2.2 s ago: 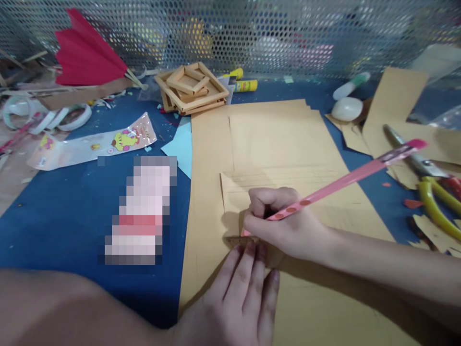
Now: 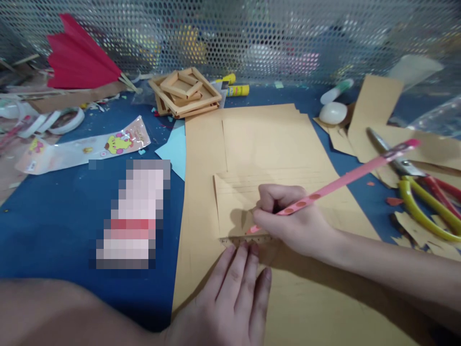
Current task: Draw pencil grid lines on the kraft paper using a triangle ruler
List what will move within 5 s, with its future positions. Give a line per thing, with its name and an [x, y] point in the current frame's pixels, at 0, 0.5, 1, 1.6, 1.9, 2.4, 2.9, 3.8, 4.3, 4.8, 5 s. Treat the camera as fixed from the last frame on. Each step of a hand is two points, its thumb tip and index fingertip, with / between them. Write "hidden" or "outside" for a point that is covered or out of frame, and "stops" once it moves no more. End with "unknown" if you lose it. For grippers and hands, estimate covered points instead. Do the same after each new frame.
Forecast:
pink pencil: [333, 186] [359, 276] [343, 271] [336, 258] [337, 261] [333, 257] [333, 257] [336, 259] [363, 253] [336, 229] [323, 213]
clear triangle ruler: [249, 246] [255, 247] [260, 251] [257, 265] [259, 264] [257, 264] [256, 264] [257, 264] [256, 263] [250, 262] [249, 263]
kraft paper sheet with pencil lines: [299, 264] [299, 264] [291, 240] [280, 224] stops
left hand: [261, 313]/[267, 272] [256, 305]/[268, 271] [258, 315]/[272, 281] [260, 325]/[271, 294] [259, 327]/[272, 294] [261, 326]/[270, 293] [261, 325]/[270, 293] [258, 332]/[271, 293] [258, 331]/[272, 293] stops
right hand: [253, 211]/[279, 216] [324, 317]/[288, 226] [302, 293]/[278, 202] [286, 250]/[270, 188] [286, 246]/[270, 188] [283, 240]/[270, 188] [282, 239]/[269, 188] [283, 237]/[268, 189] [306, 227]/[270, 205] [233, 229]/[240, 230] [234, 238]/[261, 241]

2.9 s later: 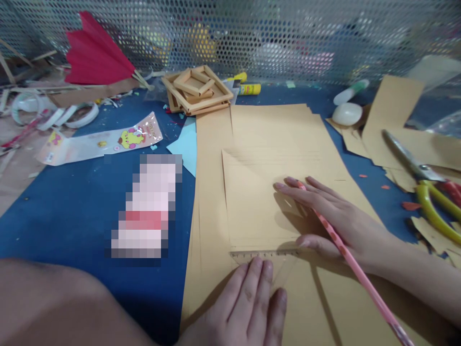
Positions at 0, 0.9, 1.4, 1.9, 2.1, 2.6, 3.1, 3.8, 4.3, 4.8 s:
pink pencil: [348, 258] [351, 260] [387, 253] [355, 228] [341, 212] [349, 220] [350, 221] [358, 219] [357, 219] [353, 218]
clear triangle ruler: [266, 261] [266, 262] [266, 261] [259, 259] stops
right hand: [293, 238]/[281, 186] [293, 236]/[280, 188] [324, 225]/[284, 203] [246, 225]/[252, 227] [246, 234]/[274, 239] [246, 236]/[275, 242] [248, 237]/[277, 241] [256, 235]/[285, 241] stops

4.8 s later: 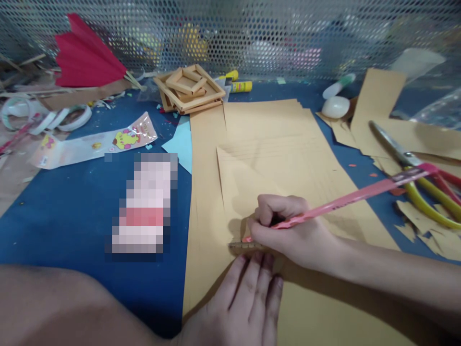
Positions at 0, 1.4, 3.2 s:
pink pencil: [340, 203] [347, 189] [386, 220]
right hand: [252, 226]/[279, 227] [262, 219]/[291, 223] [280, 182]/[278, 191]

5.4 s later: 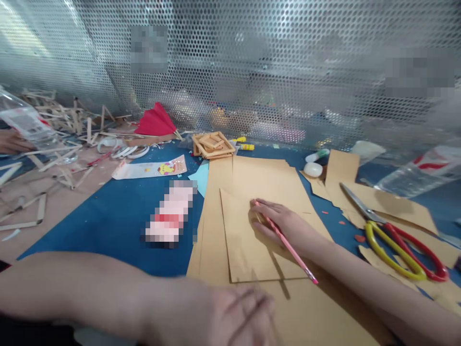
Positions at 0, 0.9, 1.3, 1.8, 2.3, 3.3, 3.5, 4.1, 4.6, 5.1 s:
pink pencil: [287, 243] [289, 250] [286, 223] [271, 182] [271, 179] [270, 180] [269, 180] stops
kraft paper sheet with pencil lines: [270, 231] [272, 246] [274, 230] stops
left hand: outside/[261, 313] [213, 211]/[218, 212] [214, 217]/[221, 215] [214, 221]/[227, 216] [212, 219]/[224, 215] [214, 218]/[224, 213] stops
right hand: [261, 224]/[252, 218] [262, 223]/[252, 218] [255, 210]/[251, 207] [229, 184]/[236, 186] [230, 183]/[239, 187] [230, 185]/[240, 190] stops

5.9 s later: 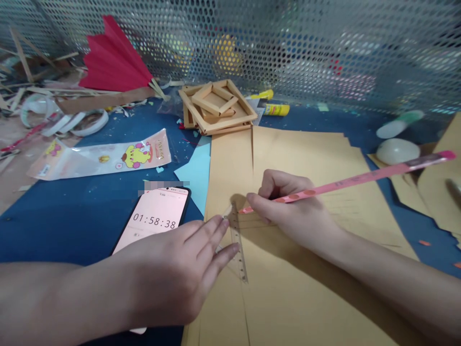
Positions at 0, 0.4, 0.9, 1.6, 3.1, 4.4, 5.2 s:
pink pencil: [347, 183] [350, 185] [345, 188] [343, 188] [309, 202] outside outside
clear triangle ruler: [236, 242] [235, 242] [237, 252] [237, 252] [236, 247] outside outside
left hand: [216, 275]/[236, 248] [217, 274]/[236, 247] [216, 295]/[237, 263] [215, 296]/[238, 263] [212, 291]/[234, 261] outside outside
right hand: [251, 199]/[273, 204] [249, 198]/[272, 205] [248, 199]/[272, 206] [250, 199]/[273, 205] [255, 246]/[286, 238] [275, 298]/[311, 337] [271, 298]/[306, 334]

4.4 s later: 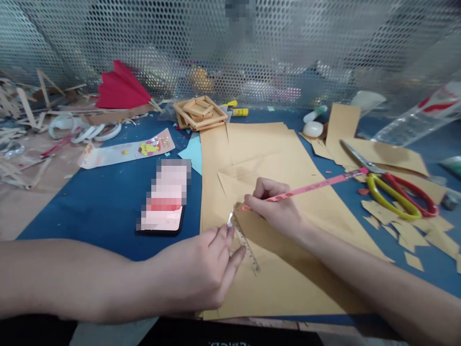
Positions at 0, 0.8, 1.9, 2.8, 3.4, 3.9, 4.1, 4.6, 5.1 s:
pink pencil: [304, 189] [307, 189] [308, 190] [332, 220] [333, 219] [334, 219] [335, 219] [329, 217] [320, 218]
left hand: [225, 269]/[245, 248] [224, 268]/[244, 244] [222, 271]/[245, 246] [220, 274]/[246, 246] [223, 280]/[249, 255] stops
right hand: [247, 199]/[264, 205] [246, 201]/[262, 205] [247, 200]/[263, 205] [264, 241]/[287, 244] [264, 240]/[286, 243] [265, 241]/[286, 244] [265, 240]/[286, 244] [265, 247]/[290, 250] [265, 258]/[289, 254]

